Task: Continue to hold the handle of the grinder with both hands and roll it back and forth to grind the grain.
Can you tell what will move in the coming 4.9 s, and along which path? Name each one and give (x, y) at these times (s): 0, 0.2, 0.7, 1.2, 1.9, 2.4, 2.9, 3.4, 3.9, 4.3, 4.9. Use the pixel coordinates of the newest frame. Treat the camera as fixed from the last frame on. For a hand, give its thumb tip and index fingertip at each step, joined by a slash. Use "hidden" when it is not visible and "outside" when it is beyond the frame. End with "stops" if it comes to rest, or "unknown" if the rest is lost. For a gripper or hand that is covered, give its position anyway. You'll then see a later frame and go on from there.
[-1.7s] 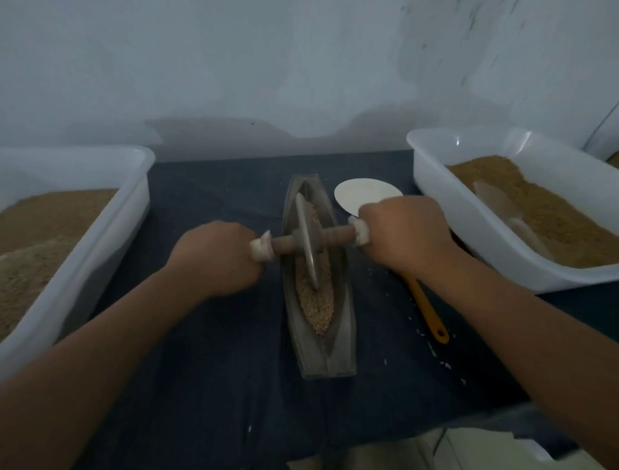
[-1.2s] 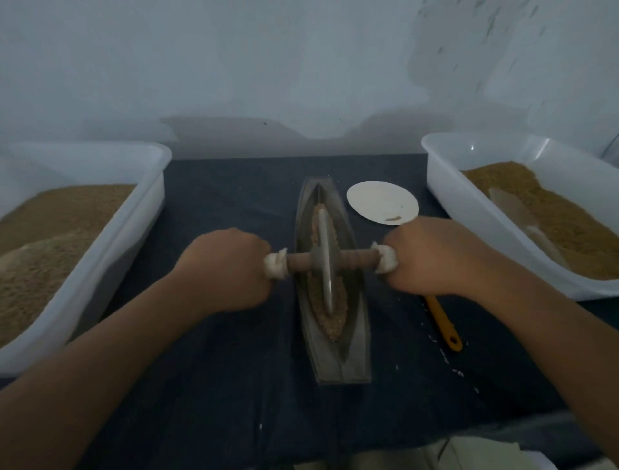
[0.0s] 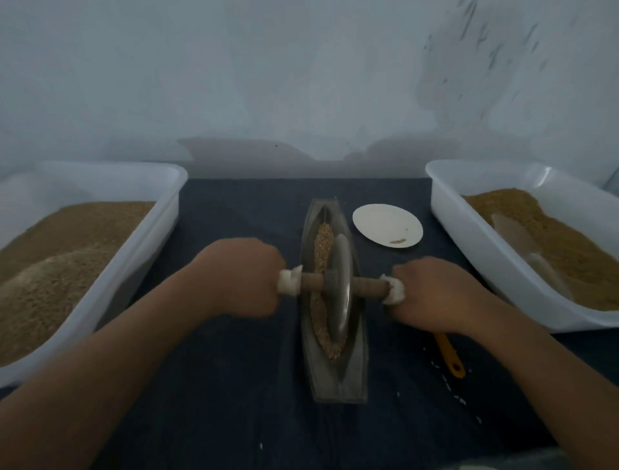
metal grinding wheel with wrapped wooden handles: (339, 285) (335, 236) (328, 273) (336, 288) (330, 272) (334, 293) (335, 256) (332, 229) (332, 234) (337, 281) (329, 280)
left hand: (265, 295)/(257, 292) (285, 242)/(270, 241) (268, 293)/(255, 292) (267, 295)/(253, 294) (271, 282)/(257, 284) (267, 303)/(248, 303) (278, 265)/(265, 263) (292, 234)/(271, 238) (286, 242)/(268, 245) (274, 283)/(255, 287) (272, 288)/(251, 295)
right hand: (386, 301)/(404, 303) (371, 238)/(387, 252) (381, 272)/(398, 276) (382, 285)/(404, 297) (375, 264)/(395, 275) (384, 294)/(407, 299) (376, 248)/(393, 264) (378, 233)/(390, 239) (376, 234)/(389, 243) (385, 281)/(408, 292) (388, 277)/(407, 283)

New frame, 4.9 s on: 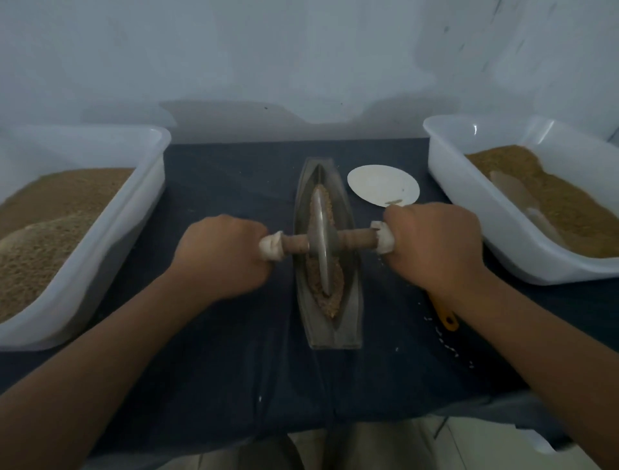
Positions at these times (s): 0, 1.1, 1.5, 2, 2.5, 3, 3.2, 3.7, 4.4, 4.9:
metal grinding wheel with wrapped wooden handles: (323, 240) (327, 240) (325, 185) (324, 208) (322, 242) (326, 255) (325, 219) (329, 245) (328, 218) (329, 252)
left hand: (266, 251)/(244, 258) (268, 245)/(244, 250) (285, 190)/(262, 193) (273, 211)/(252, 220) (262, 253)/(239, 261) (256, 268)/(236, 268) (268, 226)/(250, 229) (260, 254)/(240, 253) (269, 222)/(252, 226) (258, 261)/(238, 264)
right hand: (383, 235)/(402, 241) (377, 232)/(391, 246) (366, 189)/(379, 198) (373, 194)/(386, 212) (374, 227)/(400, 243) (380, 242)/(408, 252) (371, 204)/(390, 221) (377, 235)/(400, 247) (376, 204)/(394, 223) (381, 242)/(403, 252)

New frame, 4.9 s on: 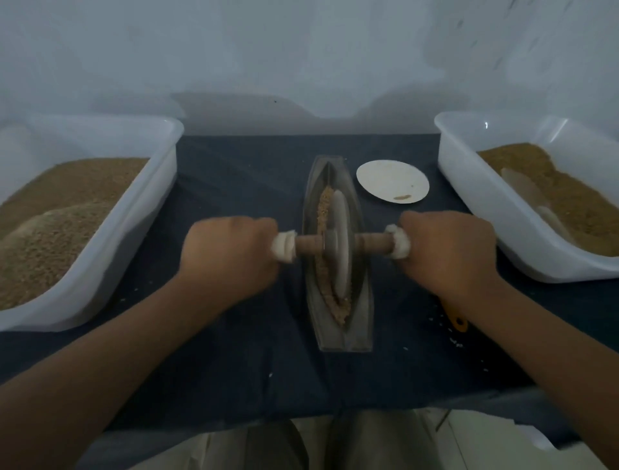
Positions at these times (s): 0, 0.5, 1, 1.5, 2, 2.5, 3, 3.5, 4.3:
metal grinding wheel with wrapped wooden handles: (339, 244) (335, 239) (338, 210) (334, 183) (335, 191) (336, 222) (344, 243) (337, 230) (337, 232)
left hand: (268, 252)/(249, 253) (275, 245)/(254, 254) (278, 214)/(263, 214) (296, 185)/(270, 190) (285, 198)/(265, 199) (274, 231)/(256, 232) (270, 250)/(254, 245) (272, 236)/(254, 237) (277, 230)/(256, 239)
right hand: (391, 235)/(412, 246) (392, 237)/(410, 240) (385, 199)/(404, 217) (382, 190)/(393, 196) (384, 183)/(397, 199) (386, 208)/(407, 224) (393, 241)/(416, 251) (386, 216)/(409, 233) (388, 229)/(410, 237)

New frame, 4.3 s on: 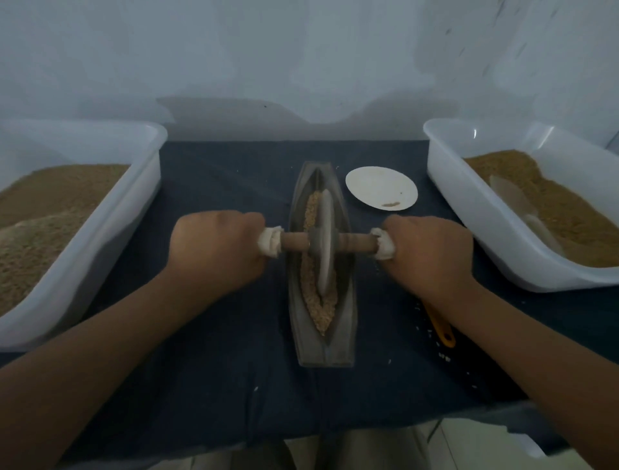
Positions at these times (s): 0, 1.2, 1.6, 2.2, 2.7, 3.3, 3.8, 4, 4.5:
metal grinding wheel with wrapped wooden handles: (324, 242) (322, 244) (328, 242) (330, 236) (320, 206) (323, 202) (324, 194) (330, 231) (326, 195)
left hand: (263, 240)/(240, 250) (259, 246)/(239, 256) (264, 244)/(245, 247) (265, 236)/(247, 238) (272, 207)/(253, 215) (273, 205)/(254, 210) (281, 193)/(255, 199) (266, 232)/(248, 232) (277, 199)/(259, 202)
right hand: (376, 239)/(399, 247) (373, 229)/(396, 245) (378, 229)/(400, 248) (376, 225)/(398, 244) (371, 199)/(387, 213) (369, 192)/(385, 209) (366, 186)/(382, 203) (378, 221)/(399, 240) (364, 197)/(383, 206)

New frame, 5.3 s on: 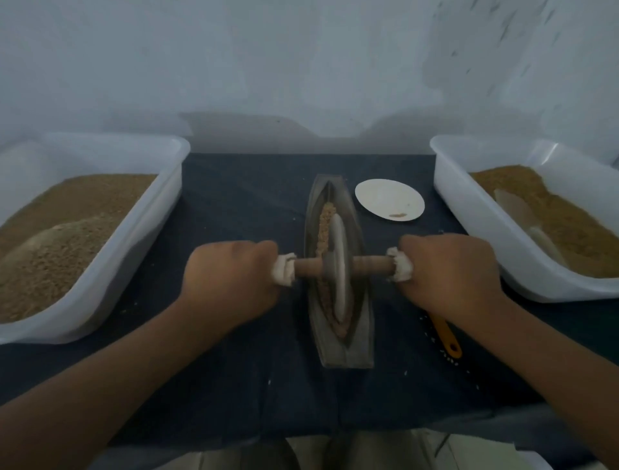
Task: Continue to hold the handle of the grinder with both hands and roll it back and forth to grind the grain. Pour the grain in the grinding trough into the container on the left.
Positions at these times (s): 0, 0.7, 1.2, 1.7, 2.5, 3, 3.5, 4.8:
metal grinding wheel with wrapped wooden handles: (339, 266) (340, 249) (335, 265) (333, 233) (316, 214) (223, 210) (219, 223) (209, 226)
boat-shaped metal grinding trough: (338, 274) (338, 274) (338, 274) (338, 274) (338, 274) (338, 274) (338, 274) (304, 259)
orange-handled brush: (439, 325) (439, 325) (439, 325) (439, 325) (439, 325) (439, 325) (439, 325) (428, 294)
left hand: (270, 277)/(252, 276) (275, 254)/(260, 254) (271, 276)/(252, 277) (283, 239)/(263, 243) (288, 240)/(291, 243) (232, 242)/(228, 263) (230, 251)/(214, 274) (286, 230)/(307, 218)
right hand: (391, 271)/(408, 272) (384, 245)/(406, 259) (389, 260)/(410, 267) (389, 234)/(396, 237) (383, 213)/(392, 127) (410, 269)/(410, 270) (385, 252)/(382, 267) (412, 300)/(436, 314)

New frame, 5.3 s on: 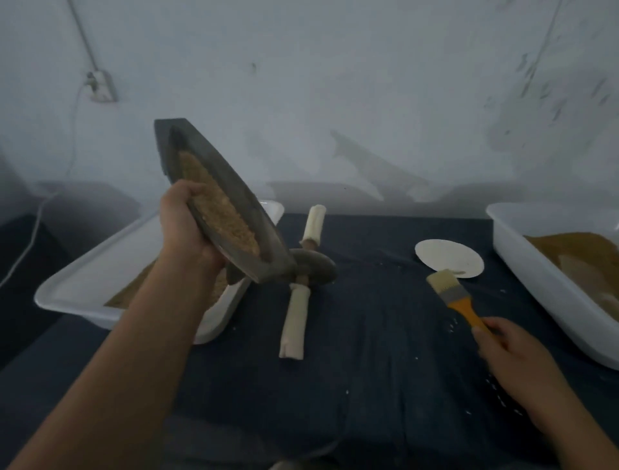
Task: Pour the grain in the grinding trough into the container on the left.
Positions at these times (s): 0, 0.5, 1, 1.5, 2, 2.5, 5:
boat-shaped metal grinding trough: (221, 204) (129, 178) (115, 136) (140, 129) (159, 150) (160, 146) (317, 203)
orange-handled brush: (467, 311) (308, 207) (215, 167) (188, 112) (163, 114) (178, 93) (416, 192)
left hand: (208, 195)/(224, 185) (132, 178)/(135, 178) (128, 164)/(95, 136) (149, 138)/(126, 125) (155, 142)/(149, 137) (157, 142)/(149, 136) (295, 146)/(329, 167)
right hand: (473, 324)/(469, 325) (324, 221)/(311, 218) (238, 176)/(233, 175) (209, 133)/(208, 127) (188, 138)/(184, 125) (206, 118)/(199, 106) (411, 213)/(411, 229)

